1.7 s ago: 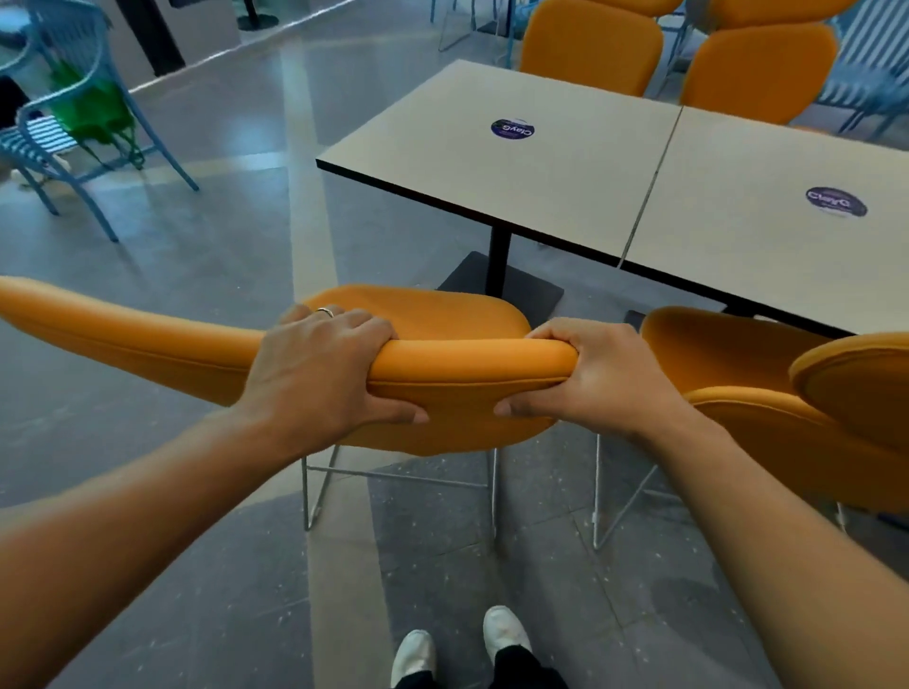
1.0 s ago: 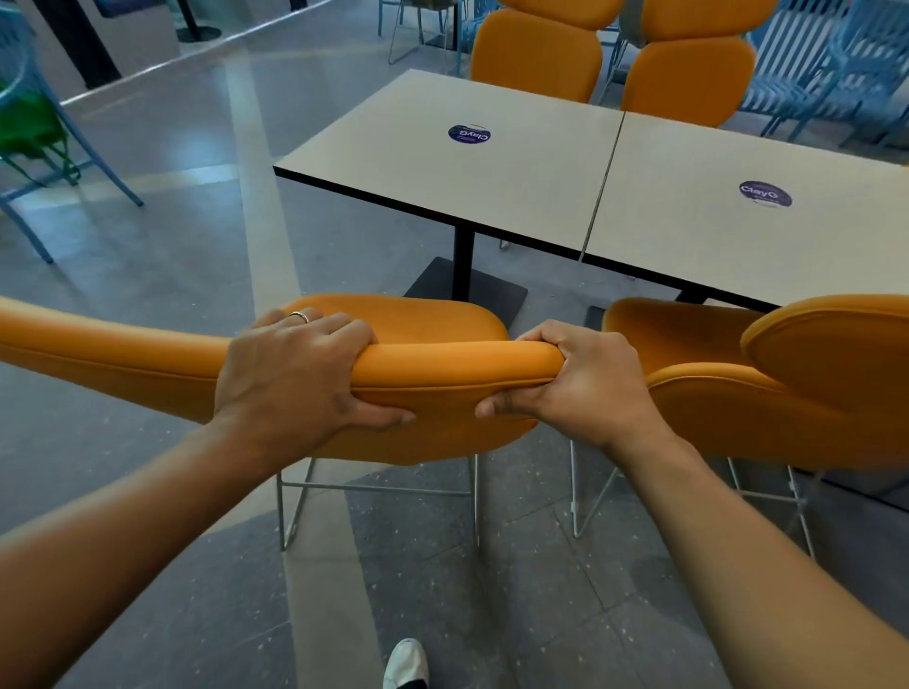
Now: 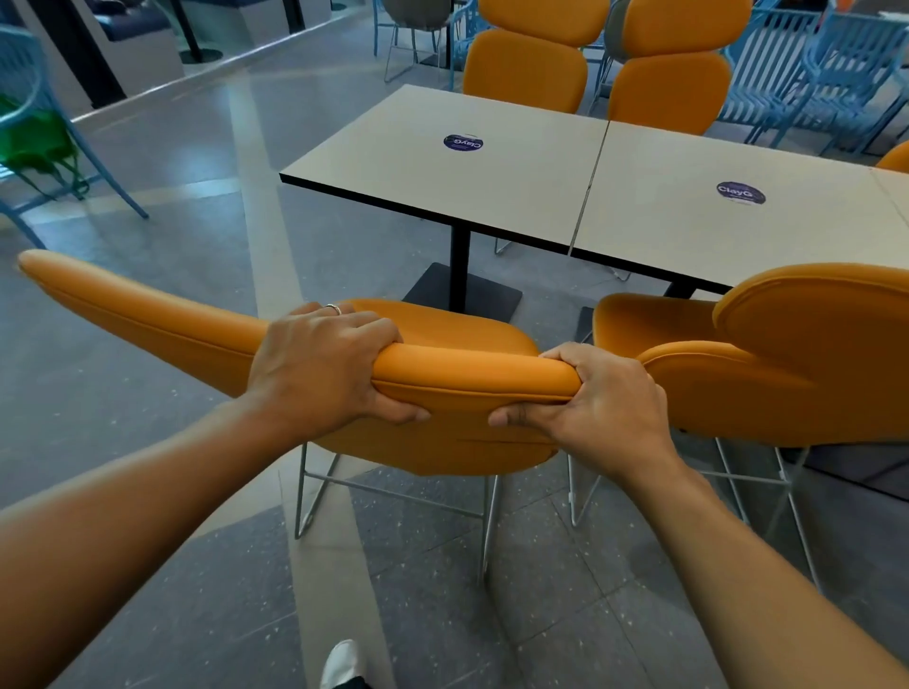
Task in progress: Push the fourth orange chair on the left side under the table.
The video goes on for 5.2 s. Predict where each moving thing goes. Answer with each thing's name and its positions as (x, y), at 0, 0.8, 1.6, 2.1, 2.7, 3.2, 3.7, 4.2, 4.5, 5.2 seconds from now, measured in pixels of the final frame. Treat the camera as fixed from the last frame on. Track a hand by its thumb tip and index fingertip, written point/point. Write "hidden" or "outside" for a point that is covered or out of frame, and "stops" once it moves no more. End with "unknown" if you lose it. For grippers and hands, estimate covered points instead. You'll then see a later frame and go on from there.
orange padded chair: (405, 405) (382, 377) (401, 381) (403, 379) (436, 349) (447, 333) (468, 324) (456, 324) (456, 328) (439, 314)
left hand: (437, 406)/(393, 356) (457, 355)/(412, 318) (258, 340)/(256, 278) (259, 300)/(246, 253) (290, 249)/(274, 206) (327, 220)/(309, 180) (373, 212)/(353, 173) (344, 212)/(329, 180) (338, 217)/(322, 187) (308, 188)/(296, 164)
right hand: (494, 408)/(532, 370) (434, 347)/(460, 304) (347, 360)/(411, 292) (329, 312)/(389, 279) (345, 256)/(406, 229) (372, 226)/(431, 202) (419, 214)/(474, 192) (420, 228)/(465, 195) (421, 233)/(463, 199) (383, 209)/(431, 182)

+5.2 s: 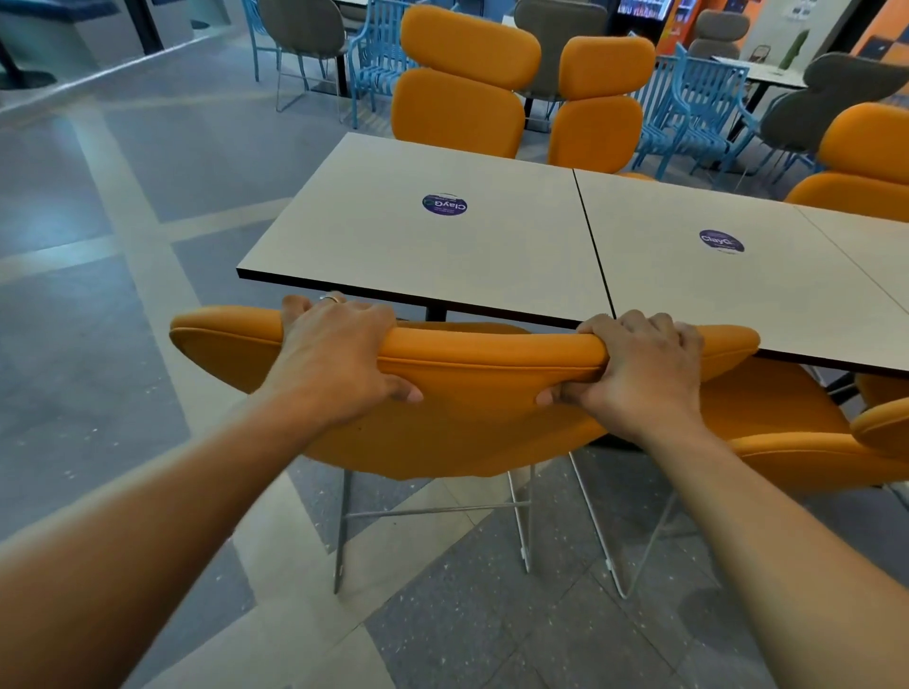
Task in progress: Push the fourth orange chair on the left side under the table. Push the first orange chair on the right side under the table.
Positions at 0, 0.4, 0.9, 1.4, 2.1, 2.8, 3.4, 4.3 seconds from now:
orange padded chair: (454, 405) (438, 392) (434, 376) (441, 374) (438, 381) (450, 395) (450, 395) hidden
left hand: (434, 380)/(397, 339) (391, 347)/(360, 301) (379, 310)/(354, 267) (394, 301)/(368, 259) (387, 296)/(372, 243) (163, 205)/(160, 197) (40, 204)/(44, 201) (155, 126)/(159, 126)
right hand: (534, 386)/(575, 333) (491, 354)/(542, 312) (472, 320)/(521, 287) (485, 308)/(529, 277) (487, 286)/(513, 273) (307, 203)/(321, 209) (155, 192)/(171, 196) (206, 136)/(213, 136)

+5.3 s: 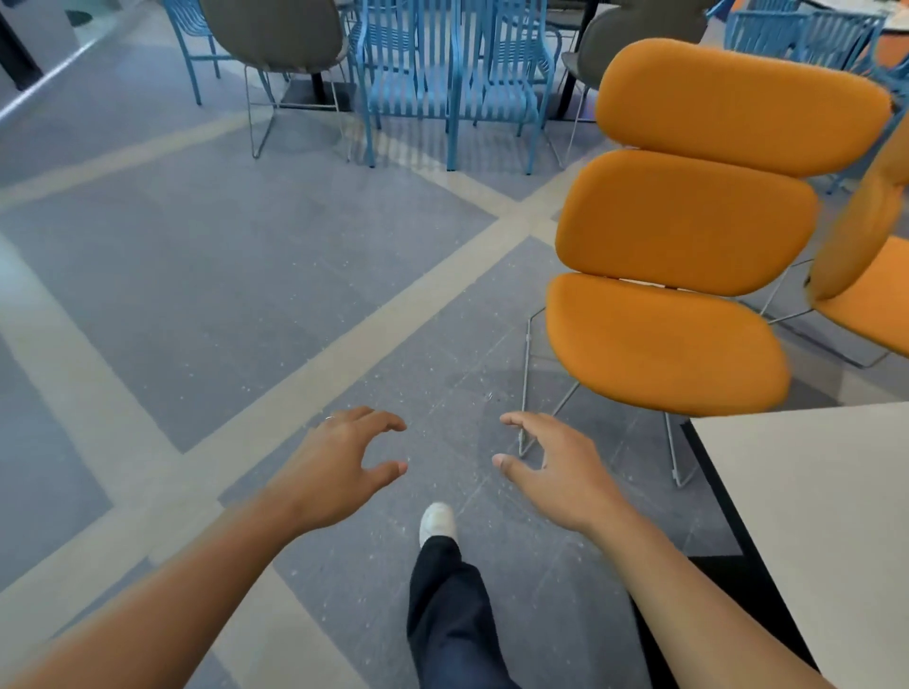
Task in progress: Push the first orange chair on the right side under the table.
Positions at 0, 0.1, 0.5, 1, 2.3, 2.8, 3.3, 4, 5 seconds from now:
orange padded chair: (686, 227) (686, 227) (686, 227) (686, 227) (686, 227) (686, 227) (686, 227) (650, 228) (678, 233)
left hand: (407, 460)/(407, 422) (409, 397)/(410, 366) (429, 223)/(429, 209) (440, 133)/(443, 127) (572, 50)/(580, 51) (614, 47)/(624, 51) (667, 39)/(680, 45) (746, 46)/(798, 25) (797, 43)/(782, 75)
right hand: (498, 453)/(501, 414) (487, 397)/(490, 366) (467, 246)/(475, 228) (480, 164)/(492, 151) (581, 72)/(597, 71) (636, 57)/(656, 59) (718, 8)/(744, 6) (731, 50)/(758, 53) (742, 36)/(699, 71)

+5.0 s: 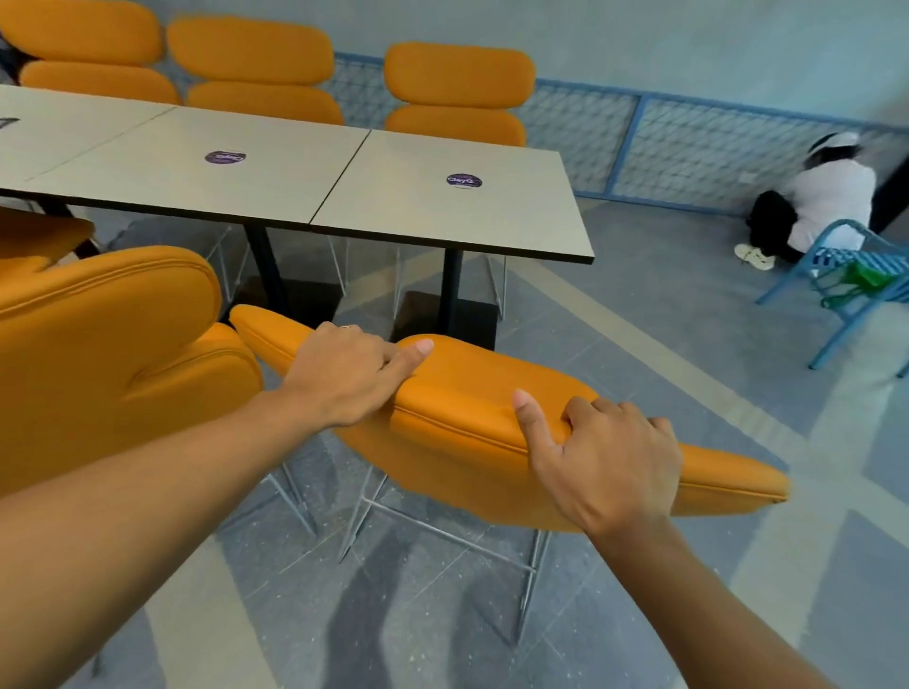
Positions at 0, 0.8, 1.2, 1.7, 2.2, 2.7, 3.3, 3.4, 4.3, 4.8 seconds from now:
orange padded chair: (476, 440) (498, 409) (515, 392) (538, 395) (542, 406) (541, 406) (528, 410) (523, 408) (486, 346) (468, 336)
left hand: (425, 339)/(388, 392) (498, 309)/(450, 342) (547, 291)/(506, 327) (611, 310)/(568, 352) (647, 332)/(615, 376) (653, 360)/(589, 346) (565, 401)/(518, 353) (558, 391)/(512, 347) (490, 283)/(457, 250) (454, 266)/(428, 233)
right hand: (527, 396)/(566, 451) (590, 325)/(616, 363) (634, 299)/(654, 329) (685, 304)/(699, 327) (715, 313)/(724, 333) (711, 312)/(704, 331) (646, 380)/(664, 331) (638, 374)/(659, 328) (552, 277)/(577, 246) (518, 260)/(546, 234)

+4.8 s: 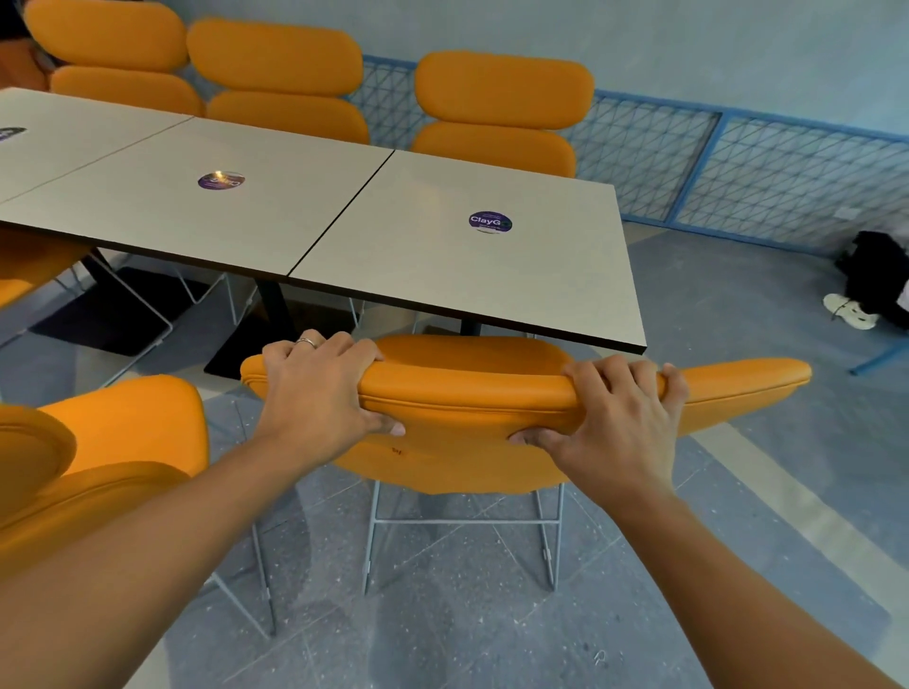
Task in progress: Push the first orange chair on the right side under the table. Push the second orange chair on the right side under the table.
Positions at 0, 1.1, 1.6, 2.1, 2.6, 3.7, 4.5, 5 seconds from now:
orange padded chair: (469, 432) (443, 386) (450, 376) (455, 377) (455, 369) stops
orange padded chair: (85, 476) (85, 476) (85, 476) (85, 476) (85, 476) (85, 476) outside outside
left hand: (409, 432)/(380, 368) (364, 336)/(347, 286) (377, 323)/(357, 276) (376, 324)/(350, 272) (319, 327)/(295, 274) outside outside outside
right hand: (514, 431)/(569, 381) (444, 345)/(503, 313) (454, 330)/(509, 300) (457, 337)/(503, 298) (405, 334)/(400, 327) outside outside outside

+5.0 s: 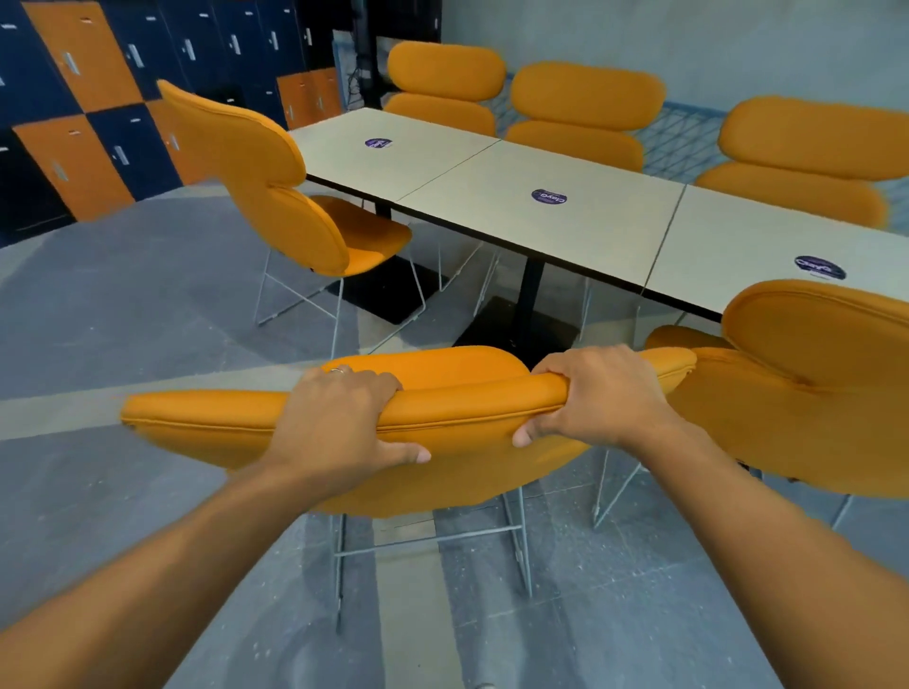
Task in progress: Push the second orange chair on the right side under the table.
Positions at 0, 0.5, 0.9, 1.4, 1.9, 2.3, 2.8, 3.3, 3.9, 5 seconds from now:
orange padded chair: (433, 448) (412, 464) (433, 493) (437, 494) (452, 433) (444, 382) (456, 357) (467, 343) (451, 321) (476, 319)
left hand: (439, 450)/(400, 397) (407, 481)/(366, 407) (396, 529)/(360, 432) (400, 512)/(354, 430) (417, 417)/(382, 357) (412, 341)/(386, 295) (424, 308)/(413, 265) (419, 291)/(409, 247) (397, 264)/(392, 225) (432, 253)/(424, 216)
right hand: (506, 436)/(528, 383) (492, 453)/(525, 398) (494, 522)/(542, 461) (494, 514)/(544, 447) (495, 410)/(542, 378) (471, 341)/(515, 308) (460, 322)/(502, 285) (490, 305)/(531, 273) (462, 284)/(501, 254) (494, 274)/(532, 243)

